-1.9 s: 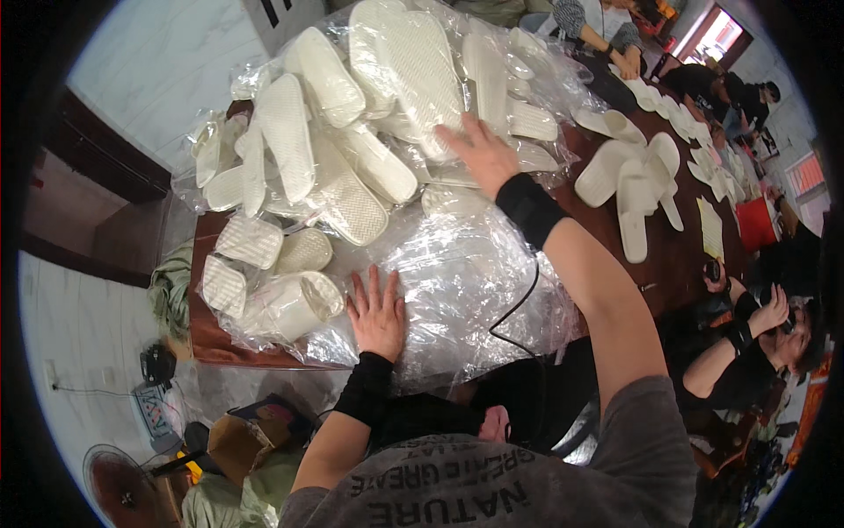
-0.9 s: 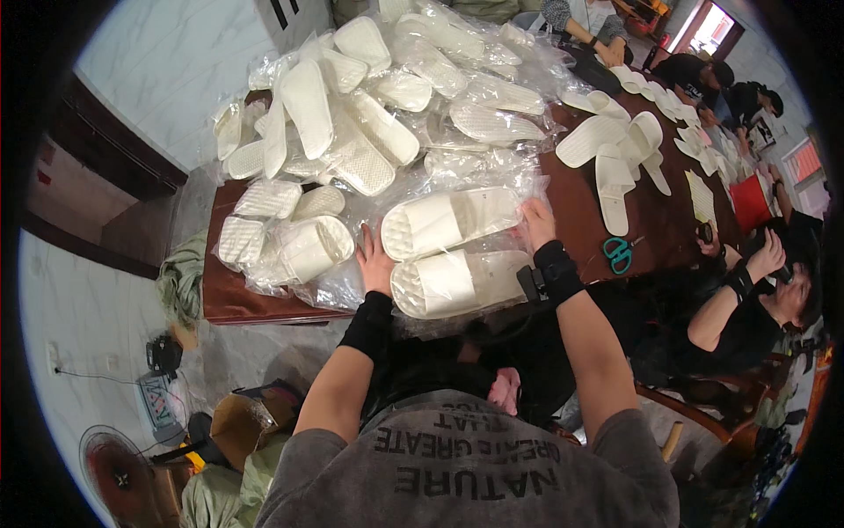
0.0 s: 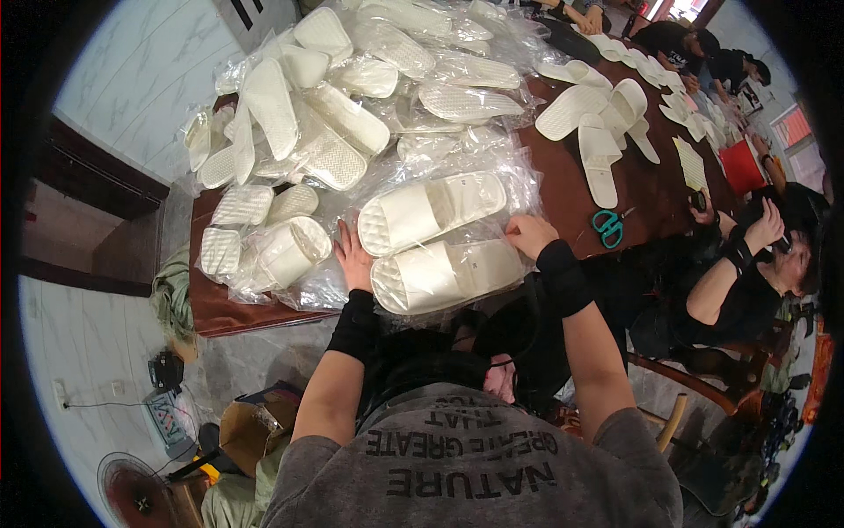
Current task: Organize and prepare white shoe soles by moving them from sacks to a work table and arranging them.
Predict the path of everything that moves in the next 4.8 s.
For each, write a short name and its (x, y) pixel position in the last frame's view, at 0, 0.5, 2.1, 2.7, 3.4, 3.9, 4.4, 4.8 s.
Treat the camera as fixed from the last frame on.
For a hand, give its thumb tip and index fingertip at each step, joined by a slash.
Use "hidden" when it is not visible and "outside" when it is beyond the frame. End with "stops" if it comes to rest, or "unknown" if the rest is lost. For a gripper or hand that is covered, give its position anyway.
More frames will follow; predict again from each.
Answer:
pair of white slippers in clear bag: (233, 224) (233, 224) (233, 224) (233, 224) (230, 197) (414, 134) (452, 235) (451, 234)
left hand: (387, 247)/(367, 217) (388, 248)/(367, 218) (385, 244)/(373, 221) (281, 240)/(254, 223) (161, 154)/(171, 155) (240, 159)/(266, 141) (367, 276)/(357, 248) (317, 252)/(305, 237)
right hand: (508, 235)/(512, 232) (496, 199)/(506, 201) (483, 233)/(467, 193) (500, 238)/(496, 206) (497, 240)/(491, 208) (496, 240)/(492, 210) (498, 232)/(488, 209) (501, 230)/(492, 210)

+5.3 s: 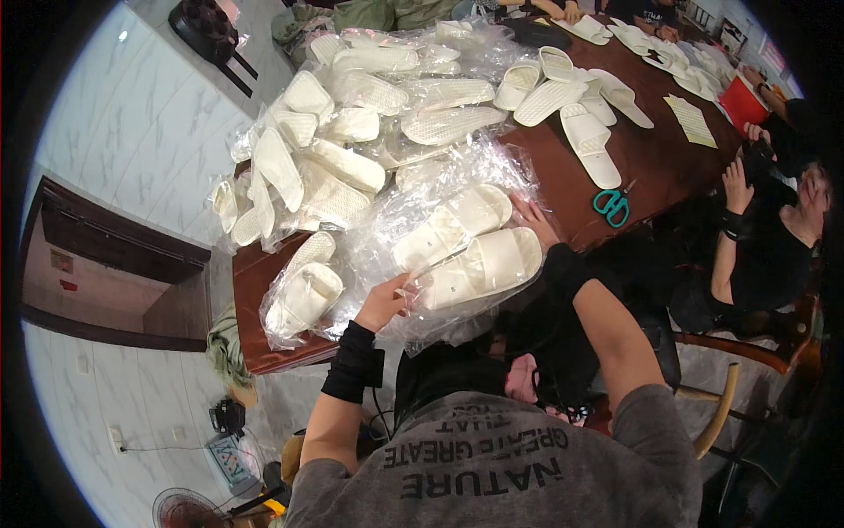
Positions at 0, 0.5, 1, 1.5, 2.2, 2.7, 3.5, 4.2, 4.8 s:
pair of white slippers in clear bag: (468, 248) (471, 241) (398, 258) (408, 204) (427, 228) (437, 253) (437, 253) (590, 117) (544, 186)
left hand: (410, 293)/(413, 275) (401, 233)/(415, 222) (362, 193)/(360, 195) (378, 158)/(398, 143) (393, 285)/(381, 265) (392, 275)/(374, 254) (392, 276)/(371, 255) (399, 274)/(379, 253) (395, 282)/(375, 261)
right hand: (509, 234)/(498, 211) (513, 241)/(503, 208) (500, 241)/(491, 214) (503, 241)/(493, 213) (505, 242)/(502, 220) (517, 228)/(510, 212) (461, 240)/(456, 205) (626, 115)/(629, 97) (563, 170)/(568, 163)

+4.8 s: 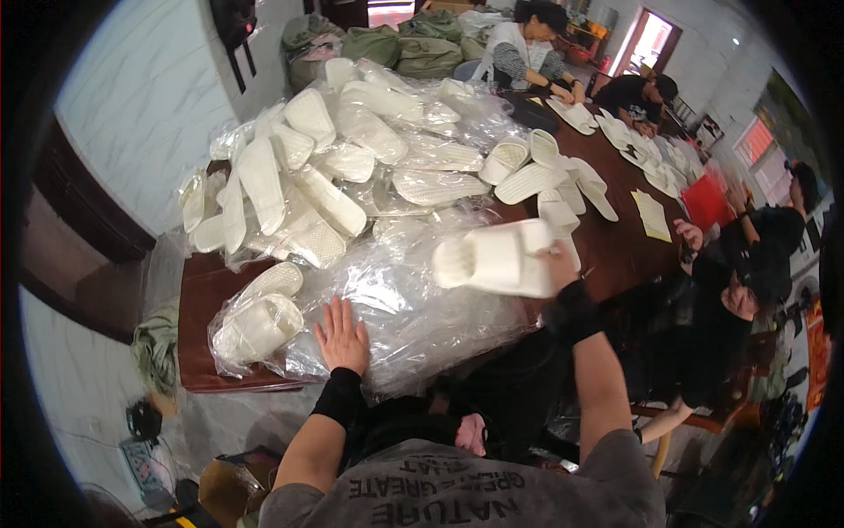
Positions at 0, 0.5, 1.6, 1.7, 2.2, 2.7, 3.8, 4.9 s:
pair of white slippers in clear bag: (498, 259) (514, 177) hidden hidden hidden hidden hidden hidden
pair of white slippers in clear bag: (260, 319) (260, 319) (403, 207) (419, 183) (412, 276) (419, 287) (461, 289) (466, 273)
left hand: (347, 331)/(330, 307) (360, 321)/(344, 298) (357, 326)/(340, 303) (357, 326)/(340, 303) (360, 330)/(343, 305) (358, 327)/(340, 307) (326, 309)/(329, 298) (364, 320)/(342, 293)
right hand: (522, 248)/(526, 242) (528, 164)/(528, 152) (499, 65)/(489, 60) (520, 37)/(510, 26) (431, 199)/(422, 192) (459, 278)/(476, 258) (504, 276)/(506, 249) (499, 265)/(505, 245)

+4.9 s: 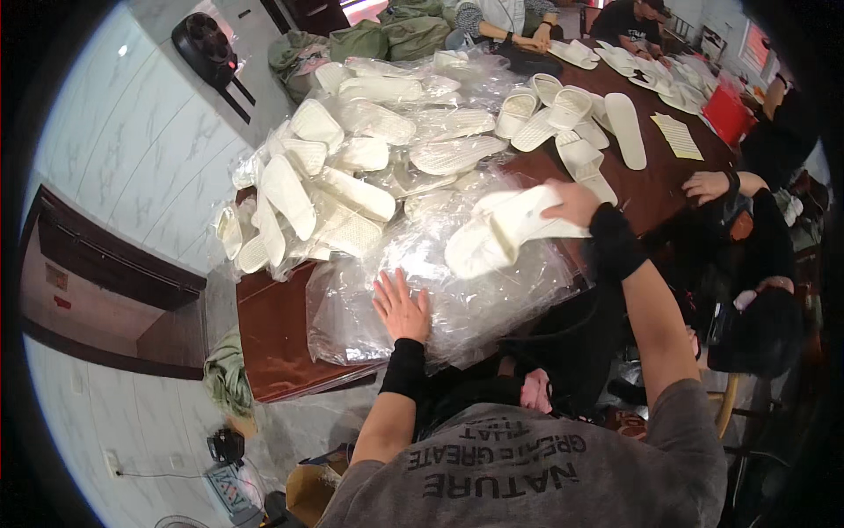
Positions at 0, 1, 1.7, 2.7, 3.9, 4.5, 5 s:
pair of white slippers in clear bag: (514, 227) (621, 90) (613, 134) (613, 134) hidden hidden hidden
stack of clear plastic bags: (442, 284) (442, 284) (442, 284) (444, 279) (430, 284) (417, 275) (416, 277)
left hand: (423, 291)/(397, 269) (427, 287)/(400, 265) (343, 289)/(317, 280) (329, 317)/(321, 311) (379, 368)/(391, 375) (417, 329)/(423, 319) (400, 330)/(399, 316)
right hand: (544, 213)/(547, 192) (608, 116)/(627, 110) (485, 292)/(472, 265) (488, 325)/(455, 307) (479, 251)/(477, 234) (440, 293)/(416, 284) (427, 313)/(410, 291)

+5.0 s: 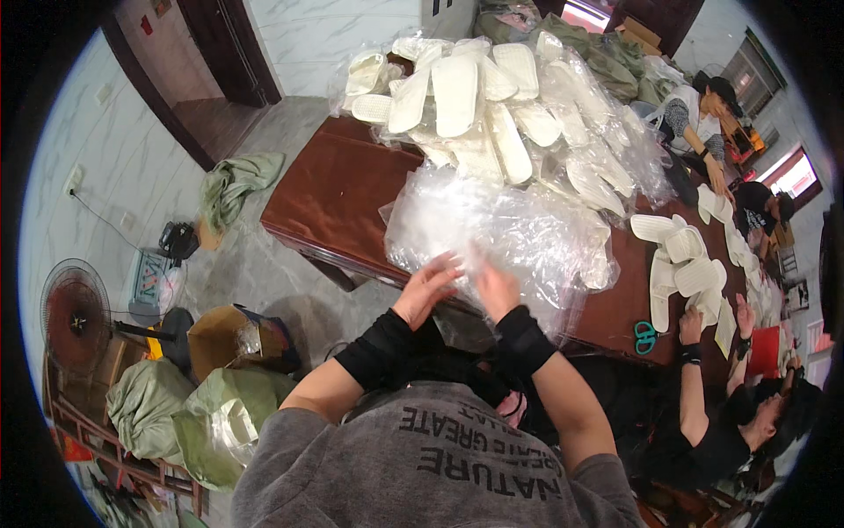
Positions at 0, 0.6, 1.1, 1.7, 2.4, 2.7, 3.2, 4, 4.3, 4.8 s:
pair of white slippers in clear bag: (574, 211) (574, 211) (574, 211) (574, 211) (574, 211) (568, 226) (671, 275) (570, 258) (544, 275) (540, 279)
stack of clear plastic bags: (494, 244) (492, 242) (505, 247) (526, 252) (505, 262) stops
left hand: (449, 273)/(454, 261) (455, 273)/(462, 273) (434, 280)/(441, 278) (432, 235)/(437, 201) (452, 267)/(457, 234) (463, 265)/(467, 232) (461, 263)/(463, 229) unknown
right hand: (476, 278)/(479, 250) (471, 273)/(470, 233) (505, 266)/(487, 248) (490, 296)/(483, 263) (573, 250)/(569, 246) (595, 259)/(589, 265) (696, 282)/(693, 283) (652, 226)/(651, 224) (616, 270)/(612, 273) (616, 291)/(613, 287)

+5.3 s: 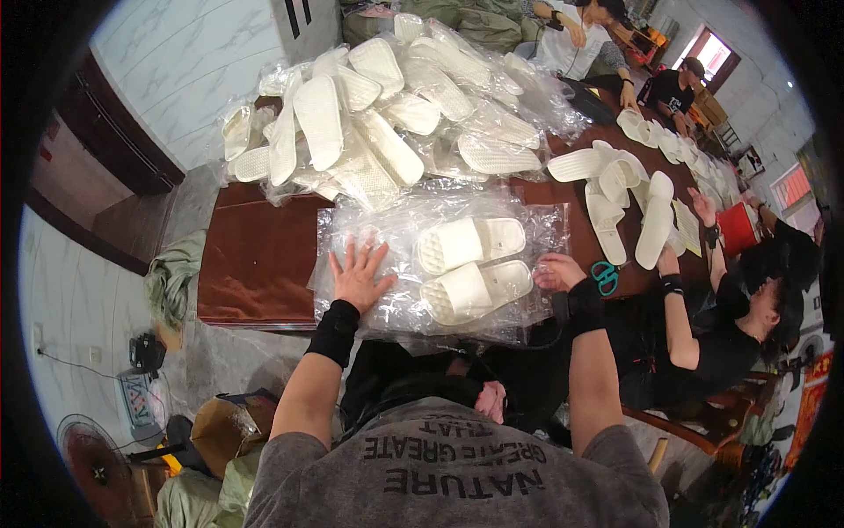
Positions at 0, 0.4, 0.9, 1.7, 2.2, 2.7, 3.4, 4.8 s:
pair of white slippers in clear bag: (475, 268) (472, 268) (465, 268) (446, 279) (427, 268) (461, 262) (620, 169) hidden
pair of white slippers in clear bag: (498, 156) (498, 156) (498, 156) (498, 156) (498, 156) (498, 156) (498, 156) (434, 269)
right hand: (546, 259)/(542, 257) (520, 264)/(519, 264) (527, 258)/(525, 251) (492, 251)/(501, 253) (469, 237)/(481, 242) (506, 231)/(522, 231) (607, 172)/(622, 161) (442, 186)/(435, 179)

